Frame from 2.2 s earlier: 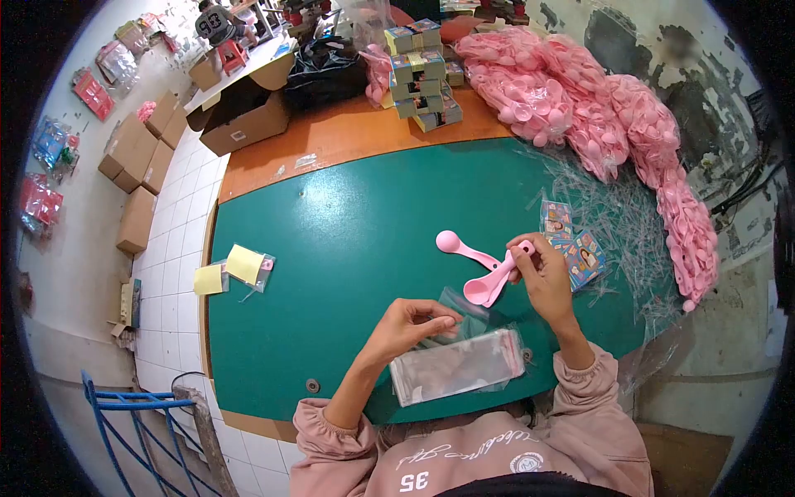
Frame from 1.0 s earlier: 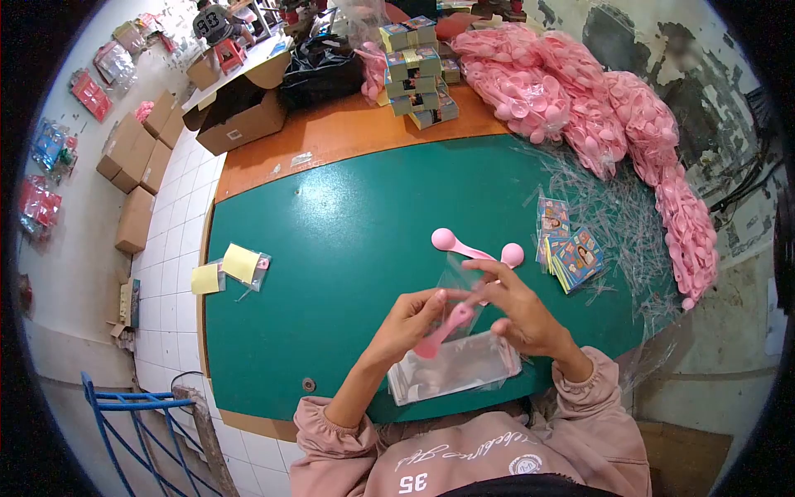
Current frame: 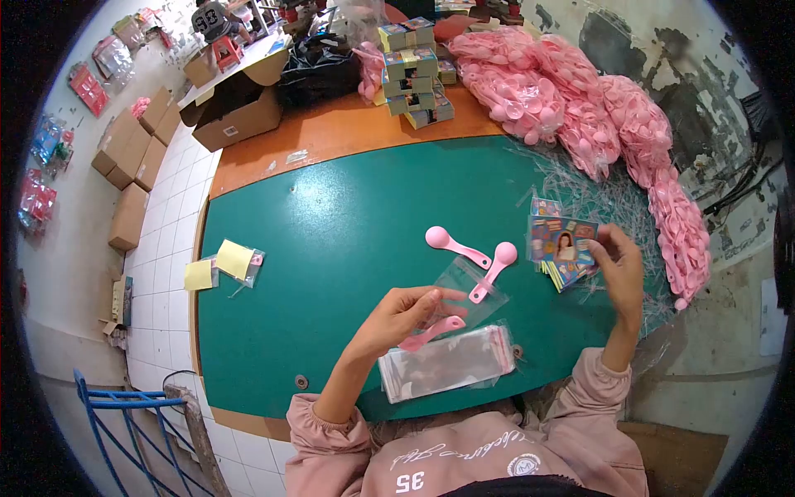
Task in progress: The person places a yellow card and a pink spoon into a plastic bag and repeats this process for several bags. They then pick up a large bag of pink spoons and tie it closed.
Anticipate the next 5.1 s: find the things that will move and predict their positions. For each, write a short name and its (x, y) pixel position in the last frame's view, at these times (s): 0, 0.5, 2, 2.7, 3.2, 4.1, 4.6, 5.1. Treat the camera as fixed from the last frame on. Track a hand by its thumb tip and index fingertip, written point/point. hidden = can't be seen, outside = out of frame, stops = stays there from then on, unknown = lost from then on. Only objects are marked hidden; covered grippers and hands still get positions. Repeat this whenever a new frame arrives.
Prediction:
pink spoon: (432, 332) (443, 343) (431, 314) (434, 319) (438, 323) (458, 344) (458, 349) (384, 347)
yellow-backed picture card: (563, 240) (485, 318) (415, 281) (415, 286) (419, 290) (436, 309) (436, 314) (396, 309)
clear plastic bag: (457, 301) (471, 324) (418, 292) (418, 296) (422, 301) (438, 314) (437, 318) (394, 313)
left hand: (438, 287)/(459, 296) (456, 315)/(464, 325) (403, 346)/(397, 312) (410, 340)/(420, 312) (409, 343)/(431, 335) (436, 362)/(427, 359) (427, 349)/(418, 344) (360, 328)/(353, 307)
right hand: (591, 245)/(591, 236) (514, 308)/(513, 295) (432, 359)/(428, 343) (428, 369)/(431, 359) (603, 258)/(611, 228) (465, 348)/(465, 346) (466, 344)/(474, 334) (483, 310)/(473, 289)

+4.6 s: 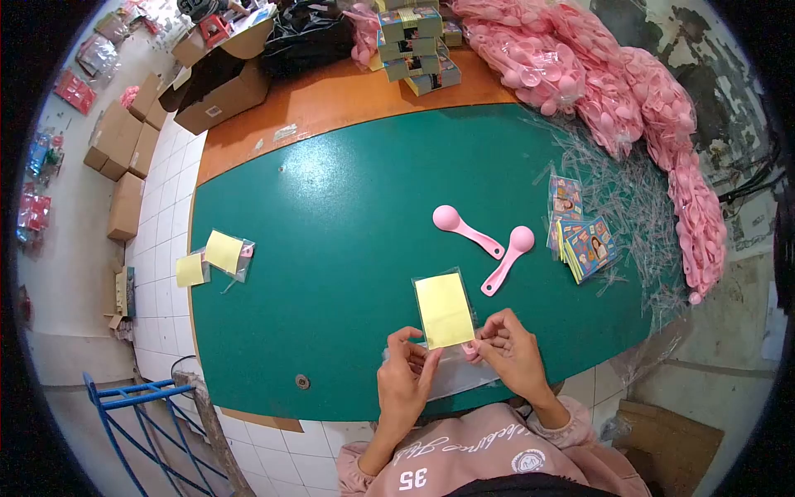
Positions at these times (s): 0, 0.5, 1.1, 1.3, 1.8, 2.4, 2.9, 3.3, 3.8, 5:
pink spoon: (468, 348) (387, 348) hidden hidden hidden hidden hidden hidden hidden hidden
pink spoon: (508, 260) (510, 255) (544, 305) (551, 295) (525, 309) (490, 335) (470, 341) (446, 344) (460, 339) (476, 360)
yellow-backed picture card: (445, 309) (399, 303) (302, 289) stops
yellow-backed picture card: (590, 246) (590, 246) (590, 246) (590, 246) (590, 246) (590, 246) (590, 246) (589, 241) (518, 300) (474, 348)
clear plastic bag: (445, 313) (396, 308) (302, 287) stops
clear plastic bag: hidden hidden hidden (481, 349) (475, 351) (466, 365) (468, 340) (458, 348) (496, 318) (486, 353)
left hand: (434, 349)/(424, 343) (361, 328)/(351, 305) (489, 339)/(487, 326) (486, 334)/(481, 326) (471, 334)/(463, 317) (470, 341)/(476, 335) (459, 329)/(484, 320) (394, 351)/(444, 299) (460, 307)/(478, 298) (435, 374)/(435, 316)
right hand: (477, 343)/(485, 331) (496, 307)/(486, 284) (557, 291)/(558, 273) (594, 292)/(600, 285) (579, 309)/(582, 291) (521, 318)/(527, 297) (595, 254)/(594, 228) (608, 240)/(616, 226) (567, 295)/(567, 279) (498, 347)/(509, 338)

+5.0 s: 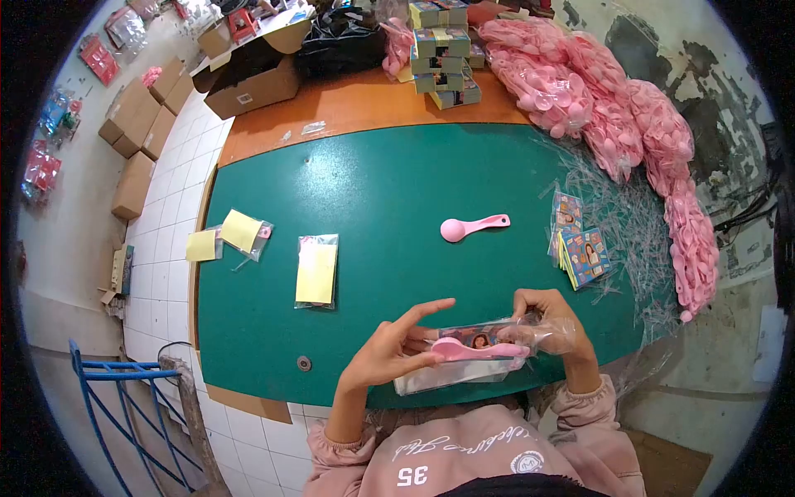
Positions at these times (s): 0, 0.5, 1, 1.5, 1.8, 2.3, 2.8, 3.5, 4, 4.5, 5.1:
pink spoon: (478, 352) hidden hidden hidden hidden (472, 316) (482, 335) (479, 342) (327, 277) stops
pink spoon: (475, 226) (475, 226) (475, 226) (475, 226) (475, 226) (475, 226) (475, 226) (475, 226) (481, 225) (547, 293) (524, 309)
yellow-backed picture card: (478, 338) (450, 274) (447, 281) (434, 297) (440, 288) (450, 281) (455, 299) (449, 308) (308, 249) stops
clear plastic bag: (491, 340) (454, 288) (452, 289) (445, 304) (445, 300) (455, 295) (456, 304) (451, 312) (310, 255) stops
left hand: (442, 358)/(446, 301) (434, 340)/(431, 306) (431, 354)/(412, 307) (450, 352)/(442, 301) (444, 343)/(463, 318) (434, 350)/(453, 342) (455, 353)/(451, 346) (444, 350)/(432, 321) (477, 337)/(480, 321) (480, 328)/(475, 318) (453, 323)/(448, 317)
right hand: (502, 336)/(512, 330) (467, 341)/(460, 312) (440, 364)/(445, 350) (468, 379)/(467, 368) (617, 245)/(620, 246) (485, 343)/(486, 325) (486, 326)/(489, 326) (479, 331)/(476, 313) (514, 240)/(506, 224) (573, 283)/(576, 268) (544, 304)/(552, 292)

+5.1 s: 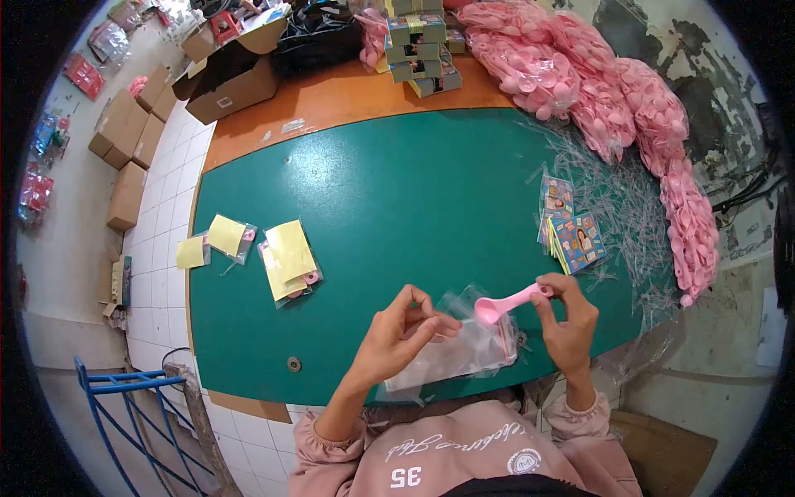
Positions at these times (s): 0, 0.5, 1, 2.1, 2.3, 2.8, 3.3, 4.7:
pink spoon: (512, 302) (483, 320) (442, 343) (455, 351) (458, 353) (449, 358) (443, 379) (452, 322)
yellow-backed picture card: (580, 241) (580, 241) (580, 241) (487, 329) (486, 325) (474, 332) hidden (468, 303)
clear plastic bag: (452, 326) (452, 342) (460, 321) (469, 337) (474, 337) (461, 345) (459, 374) (467, 309)
clear plastic bag: hidden (431, 385) hidden (462, 306) stops
left hand: (436, 319)/(430, 313) (451, 326)/(457, 302) (454, 304)/(476, 313) (478, 329)/(485, 321) (470, 326)/(483, 315) (460, 337)/(468, 323) (451, 364)/(469, 345) (418, 329)/(423, 288)
right hand: (532, 296)/(539, 283) (510, 301)/(520, 275) (521, 331)/(498, 311) (505, 342)/(502, 316) (527, 301)/(524, 252) (499, 332)/(482, 315) (474, 270)/(467, 259) (500, 307)/(502, 293)

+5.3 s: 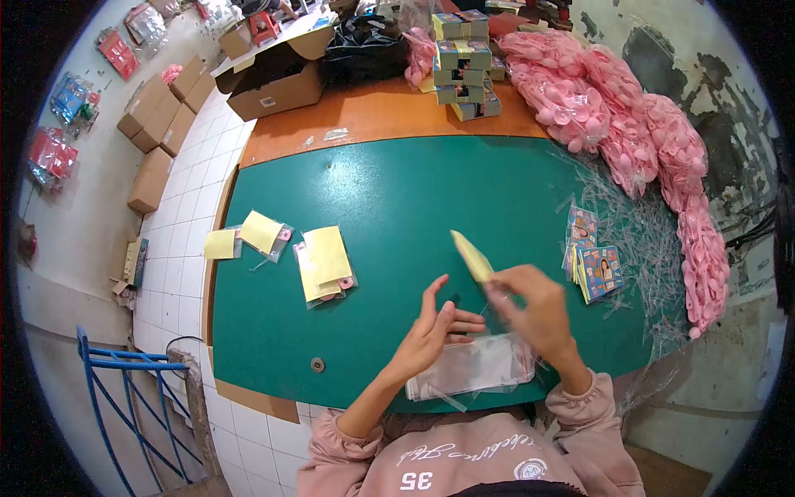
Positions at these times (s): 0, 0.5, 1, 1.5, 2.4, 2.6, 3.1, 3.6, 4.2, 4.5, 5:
pink spoon: (476, 317) (472, 304) (459, 306) (459, 305) (460, 303) (458, 303) (473, 268) (470, 275) (469, 274) (465, 277) (303, 250)
yellow-backed picture card: (327, 253) (327, 253) (327, 253) (327, 253) (327, 253) (327, 253) (327, 253) (327, 253) (327, 253) (327, 253) (256, 234)
yellow-backed picture card: (472, 257) (453, 269) (449, 268) (449, 267) (448, 266) (448, 264) (450, 241) (450, 243) (448, 243) (447, 242) (304, 218)
clear plastic bag: (329, 258) (329, 258) (329, 258) (329, 258) (329, 258) (329, 258) (329, 258) (329, 258) (329, 258) (329, 258) (258, 238)
clear plastic bag: (478, 267) (456, 284) (449, 283) (450, 278) (450, 280) (449, 280) (456, 256) (452, 251) (450, 249) (449, 248) (302, 225)
packet with yellow card and spoon: (265, 234) (265, 234) (265, 234) (265, 234) (265, 234) (265, 234) (265, 234) (265, 234) (265, 234) (265, 234) (237, 205)
left hand: (452, 306)/(446, 278) (440, 344)/(429, 307) (443, 328)/(433, 294) (432, 333)/(434, 310) (432, 325)/(431, 303) (432, 326)/(439, 313) (443, 295)/(452, 282) (447, 295)/(440, 284) (439, 279)/(430, 274) (434, 280)/(434, 260) (291, 261)/(283, 238)
right hand: (495, 300)/(498, 281) (465, 357)/(464, 343) (464, 368)/(464, 359) (447, 349)/(449, 333) (558, 325)/(556, 311) (659, 241)/(662, 232) (472, 287)/(474, 267) (477, 289)/(481, 277) (476, 271)/(483, 267) (474, 273)/(474, 257) (477, 274)/(473, 269)

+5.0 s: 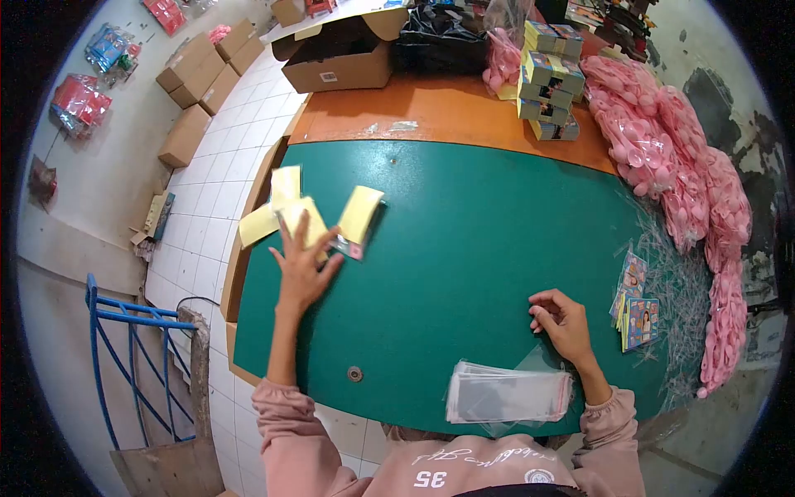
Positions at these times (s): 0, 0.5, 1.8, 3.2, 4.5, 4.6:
pink spoon: (354, 248) (279, 198) hidden hidden hidden hidden
yellow-backed picture card: (360, 214) (296, 173) hidden hidden hidden hidden
clear plastic bag: (358, 221) (292, 180) hidden hidden hidden hidden
large bag of pink spoons: (724, 327) (724, 327) (736, 329) (294, 201) (327, 251) (357, 256)
left hand: (340, 259)/(334, 232) (263, 190)/(247, 177) (310, 323)/(293, 300) (278, 251)/(236, 253) (329, 286)/(305, 284) (361, 296)/(342, 292)
right hand: (535, 309)/(532, 302) (537, 308)/(532, 302) (759, 347)/(759, 349) (434, 198)/(402, 180) (722, 262)/(728, 258) (723, 288)/(726, 285)

